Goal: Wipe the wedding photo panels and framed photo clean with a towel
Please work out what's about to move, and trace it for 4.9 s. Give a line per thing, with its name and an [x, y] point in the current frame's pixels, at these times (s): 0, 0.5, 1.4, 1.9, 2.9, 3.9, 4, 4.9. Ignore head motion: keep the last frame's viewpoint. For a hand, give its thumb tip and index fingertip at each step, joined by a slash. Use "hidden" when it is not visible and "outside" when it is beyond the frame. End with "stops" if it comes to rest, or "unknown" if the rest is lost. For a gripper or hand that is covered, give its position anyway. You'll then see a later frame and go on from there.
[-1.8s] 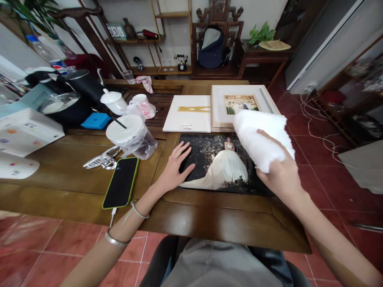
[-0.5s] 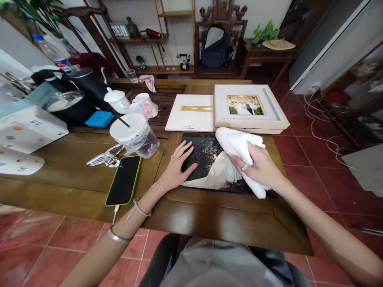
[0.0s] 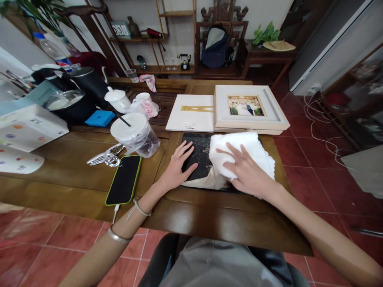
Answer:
white towel: [241, 156] [237, 167] [229, 190] [221, 153] [216, 182] [258, 144] [265, 146] [285, 135]

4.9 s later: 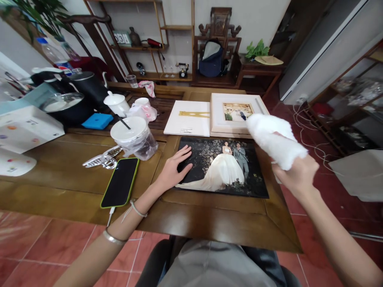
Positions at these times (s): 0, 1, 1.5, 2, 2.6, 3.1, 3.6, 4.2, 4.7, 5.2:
white towel: [274, 140] [255, 162] [252, 169] [245, 150] [243, 185] [237, 149] [241, 195] [232, 149] [233, 183] [233, 151]
right hand: [276, 160]/[273, 158] [258, 185]/[250, 185] [256, 187]/[257, 190] [241, 158]/[237, 155] [253, 209]/[251, 213] [236, 162]/[226, 159] [254, 234]/[238, 233] [224, 160]/[222, 158] [237, 213]/[227, 211] [229, 154]/[232, 159]

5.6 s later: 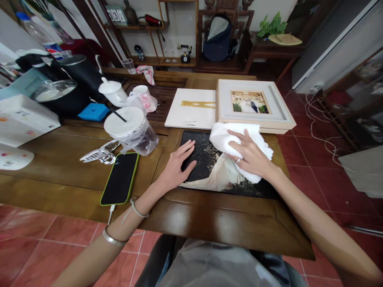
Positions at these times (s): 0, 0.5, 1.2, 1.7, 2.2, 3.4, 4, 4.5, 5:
white towel: [239, 145] [231, 193] [231, 149] [240, 172] [222, 163] [223, 144] [289, 147] [257, 147] [266, 187]
right hand: [231, 154]/[227, 152] [246, 228]/[228, 228] [223, 167]/[210, 158] [239, 192]/[230, 188] [212, 192]/[198, 178] [210, 134]/[207, 133] [286, 145]/[296, 154] [261, 171]/[257, 174] [295, 217]/[287, 219]

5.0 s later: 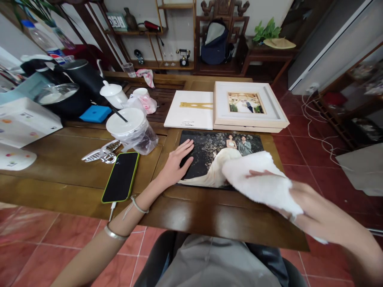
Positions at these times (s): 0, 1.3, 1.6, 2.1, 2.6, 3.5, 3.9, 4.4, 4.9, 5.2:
white towel: [260, 182] [250, 168] [245, 142] [248, 163] [245, 168] [238, 177] [229, 157] [231, 153] [235, 174] [233, 145]
right hand: [287, 208]/[279, 210] [253, 184]/[259, 185] [246, 157]/[247, 158] [252, 191]/[245, 194] unknown

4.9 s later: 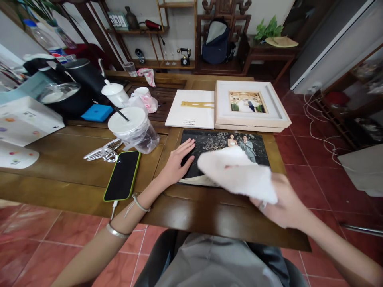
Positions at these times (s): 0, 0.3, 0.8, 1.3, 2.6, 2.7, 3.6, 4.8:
white towel: [237, 173] [234, 144] [213, 174] [245, 141] [278, 135] [254, 141] [257, 189] hidden
left hand: [195, 156]/[199, 144] [194, 155]/[198, 144] [188, 149]/[195, 139] [194, 157]/[200, 146] stops
right hand: [254, 193]/[256, 203] [228, 153]/[223, 151] [213, 209]/[201, 205] [243, 144]/[250, 150] [283, 154]/[279, 140] [261, 158]/[262, 163] [279, 214]/[269, 215] unknown

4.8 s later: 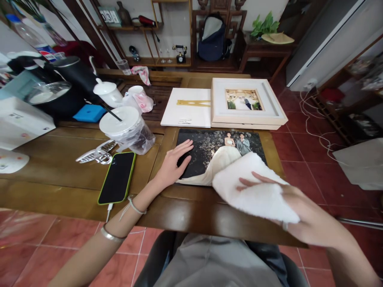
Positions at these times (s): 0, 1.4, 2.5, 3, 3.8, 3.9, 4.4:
white towel: hidden [254, 164] [239, 179] [227, 142] [264, 162] [266, 150] [213, 157]
left hand: [192, 157]/[197, 147] [192, 157]/[197, 147] [192, 156]/[197, 147] [191, 157]/[197, 147] [191, 157]/[197, 147] [191, 157]/[197, 147] [186, 152]/[193, 140]

